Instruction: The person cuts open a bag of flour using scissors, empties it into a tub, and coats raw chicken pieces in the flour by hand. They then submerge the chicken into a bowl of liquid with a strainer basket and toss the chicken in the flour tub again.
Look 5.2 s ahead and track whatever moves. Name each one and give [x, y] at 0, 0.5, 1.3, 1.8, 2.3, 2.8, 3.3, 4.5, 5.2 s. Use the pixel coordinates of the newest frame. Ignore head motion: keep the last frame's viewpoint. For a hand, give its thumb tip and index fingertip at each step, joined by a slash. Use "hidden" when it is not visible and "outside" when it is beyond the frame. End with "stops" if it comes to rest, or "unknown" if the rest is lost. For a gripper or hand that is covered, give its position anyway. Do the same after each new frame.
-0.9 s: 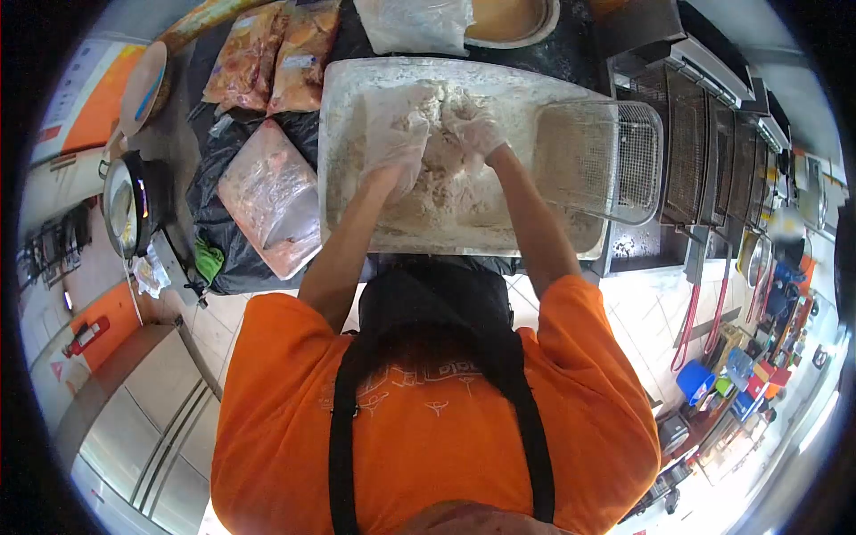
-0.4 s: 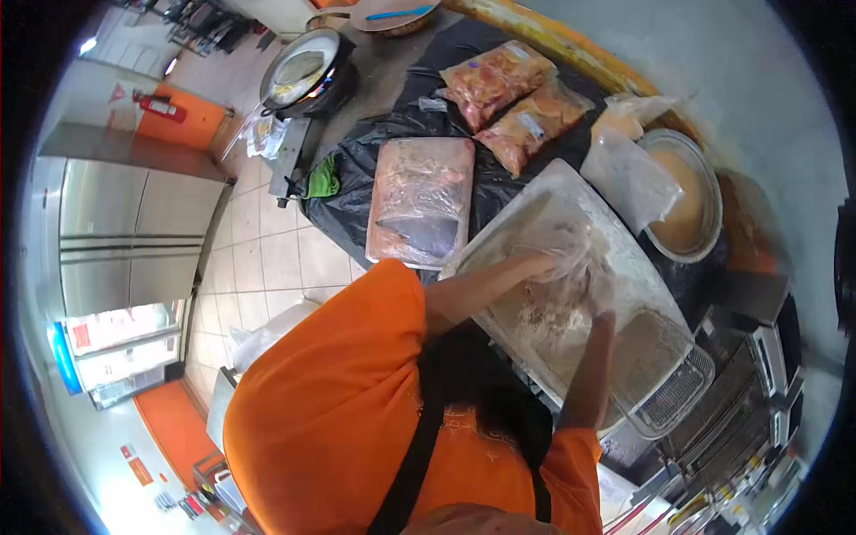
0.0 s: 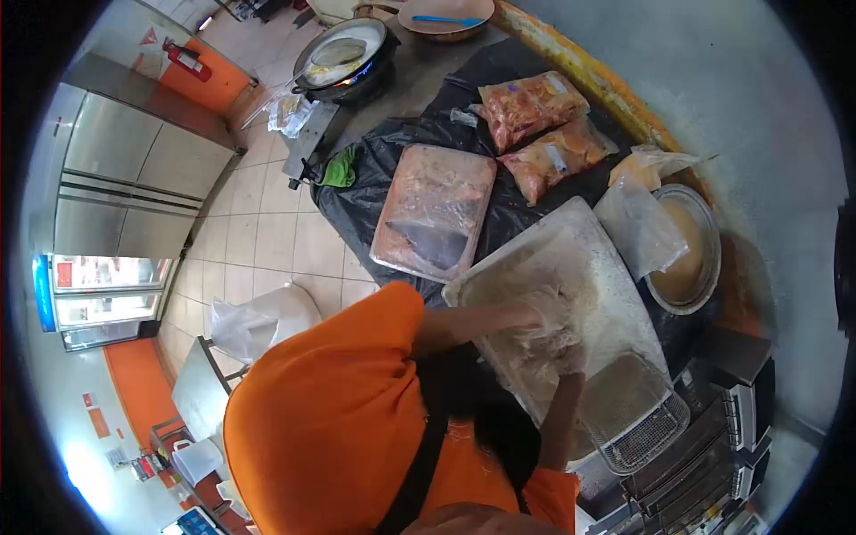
flour-coated chicken pieces: [548, 340] [554, 333] [551, 328] [535, 337] [565, 335] [559, 323] [548, 322] [559, 325] [569, 328]
left hand: [555, 324]/[552, 309] [573, 298]/[568, 284] [556, 305]/[549, 295] [538, 324]/[539, 319] [551, 324]/[554, 314] [569, 280]/[557, 278] [552, 283]/[540, 288] [573, 306]/[569, 298] [567, 264]/[563, 255]
right hand: [575, 333]/[568, 326] [603, 324]/[612, 315] [570, 334]/[577, 326] [547, 345]/[546, 333] [591, 349]/[593, 336] [607, 347]/[605, 333] [596, 343]/[590, 338] [588, 342]/[587, 338] [625, 337]/[617, 334]

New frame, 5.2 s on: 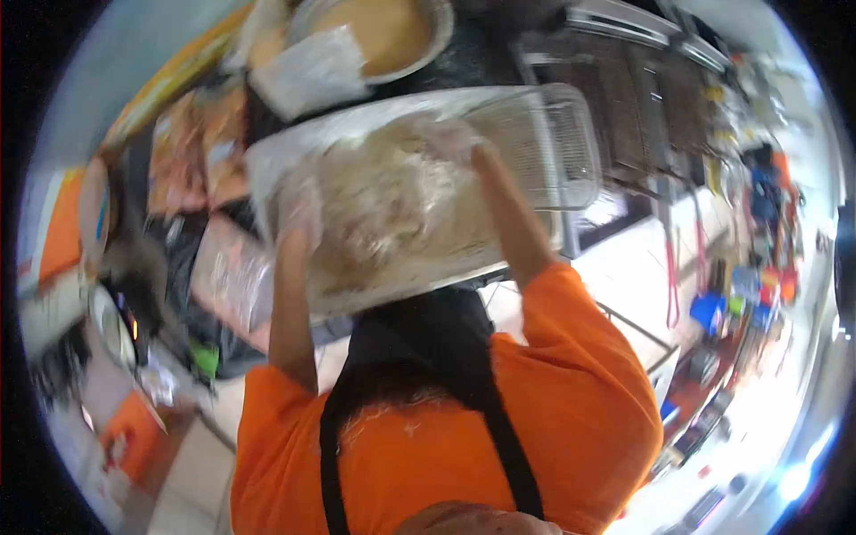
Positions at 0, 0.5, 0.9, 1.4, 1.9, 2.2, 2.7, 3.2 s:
flour-coated chicken pieces: [381, 201] [391, 221] [396, 210] [384, 218] [365, 202] [373, 197] [376, 210] [379, 208]
left hand: [311, 182]/[308, 178] [381, 205]/[373, 196] [379, 211]/[372, 202] [363, 222]/[356, 211] [331, 211]/[330, 198] [340, 165]/[332, 164] [338, 173]/[325, 160] [356, 199]/[354, 184]
right hand: [415, 138]/[412, 143] [389, 171]/[387, 165] [402, 176]/[399, 167] [405, 198]/[400, 185] [435, 185]/[423, 176] [383, 163]/[386, 162] [378, 162]/[367, 158] [400, 195]/[392, 183]

